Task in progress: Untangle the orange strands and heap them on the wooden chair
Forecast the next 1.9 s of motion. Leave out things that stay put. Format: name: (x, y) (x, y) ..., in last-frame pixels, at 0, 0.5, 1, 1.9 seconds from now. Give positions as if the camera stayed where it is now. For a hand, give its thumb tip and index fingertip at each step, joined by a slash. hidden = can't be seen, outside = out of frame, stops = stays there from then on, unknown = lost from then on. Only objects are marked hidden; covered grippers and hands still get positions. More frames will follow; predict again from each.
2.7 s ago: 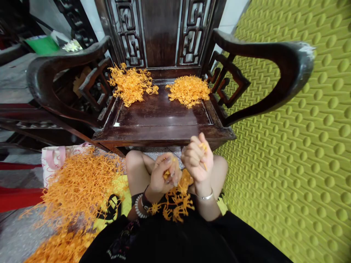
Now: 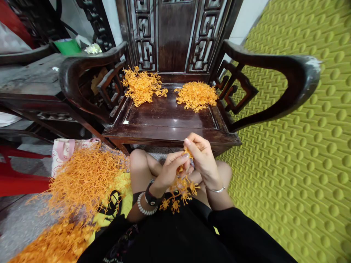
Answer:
branching orange plastic sprig: (180, 188) (181, 199) (178, 192) (177, 196)
left hand: (187, 152)/(184, 168) (184, 158)/(184, 176) (189, 159)/(185, 174) (165, 151)/(161, 166)
right hand: (185, 139)/(188, 148) (197, 134)/(196, 151) (202, 148)/(190, 158) (207, 145)/(203, 161)

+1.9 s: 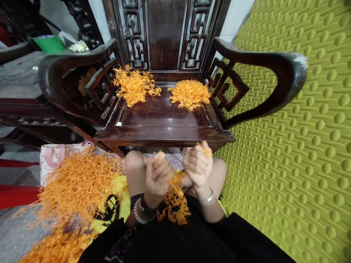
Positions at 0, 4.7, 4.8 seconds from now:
branching orange plastic sprig: (174, 199) (81, 210) (80, 208)
left hand: (160, 154)/(157, 168) outside outside
right hand: (202, 144)/(199, 160) (120, 119)/(123, 120) (121, 117)/(124, 120)

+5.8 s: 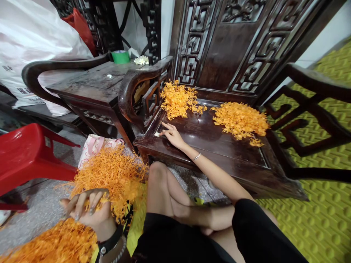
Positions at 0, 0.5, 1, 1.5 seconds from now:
branching orange plastic sprig: (120, 199) (121, 198) (123, 197) (133, 196)
left hand: (60, 205)/(66, 215) (65, 198)/(71, 211) (65, 196)/(70, 210) (94, 188)/(99, 198)

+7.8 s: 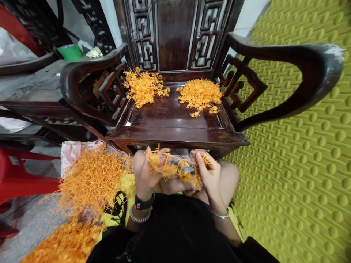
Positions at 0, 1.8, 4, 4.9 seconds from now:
branching orange plastic sprig: (173, 169) (177, 170) (170, 183) (164, 188)
right hand: (194, 155)/(189, 154) (180, 170)/(179, 165) unknown

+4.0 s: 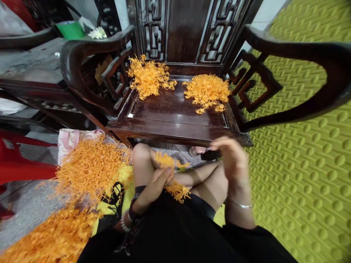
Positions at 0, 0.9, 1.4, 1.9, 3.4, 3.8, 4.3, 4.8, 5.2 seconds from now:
branching orange plastic sprig: (173, 179) (166, 183) (169, 173) (177, 175) (180, 195) (175, 184) (185, 184) (175, 180) (172, 184)
left hand: (170, 168)/(166, 183) (162, 175)/(154, 188) (164, 158)/(161, 173) (179, 165)/(176, 177) (176, 178)/(168, 190) (170, 167)/(164, 179) (184, 168)/(185, 172) (177, 161)/(173, 169) (172, 166)/(166, 177)

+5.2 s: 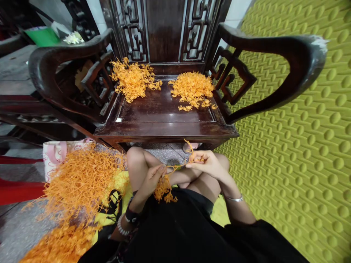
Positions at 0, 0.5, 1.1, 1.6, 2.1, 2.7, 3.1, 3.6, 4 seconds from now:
branching orange plastic sprig: (166, 183) (152, 188) (163, 156) (164, 165) (201, 146) (193, 158) (184, 161) (179, 155) (180, 155)
left hand: (165, 165)/(161, 177) (136, 166)/(135, 180) (149, 148)/(151, 150) (147, 149)/(150, 146) (131, 149)/(135, 155) (181, 170)/(173, 171) (185, 177)/(178, 171) (162, 161)/(158, 163) (170, 173)/(172, 173)
right hand: (186, 168)/(190, 164) (338, 131)/(275, 135) (191, 129)/(188, 126) (165, 166)/(166, 166) (204, 144)/(202, 150) (179, 157)/(182, 161) (173, 154)/(181, 161) (190, 162)/(183, 153) (219, 147)/(190, 150)

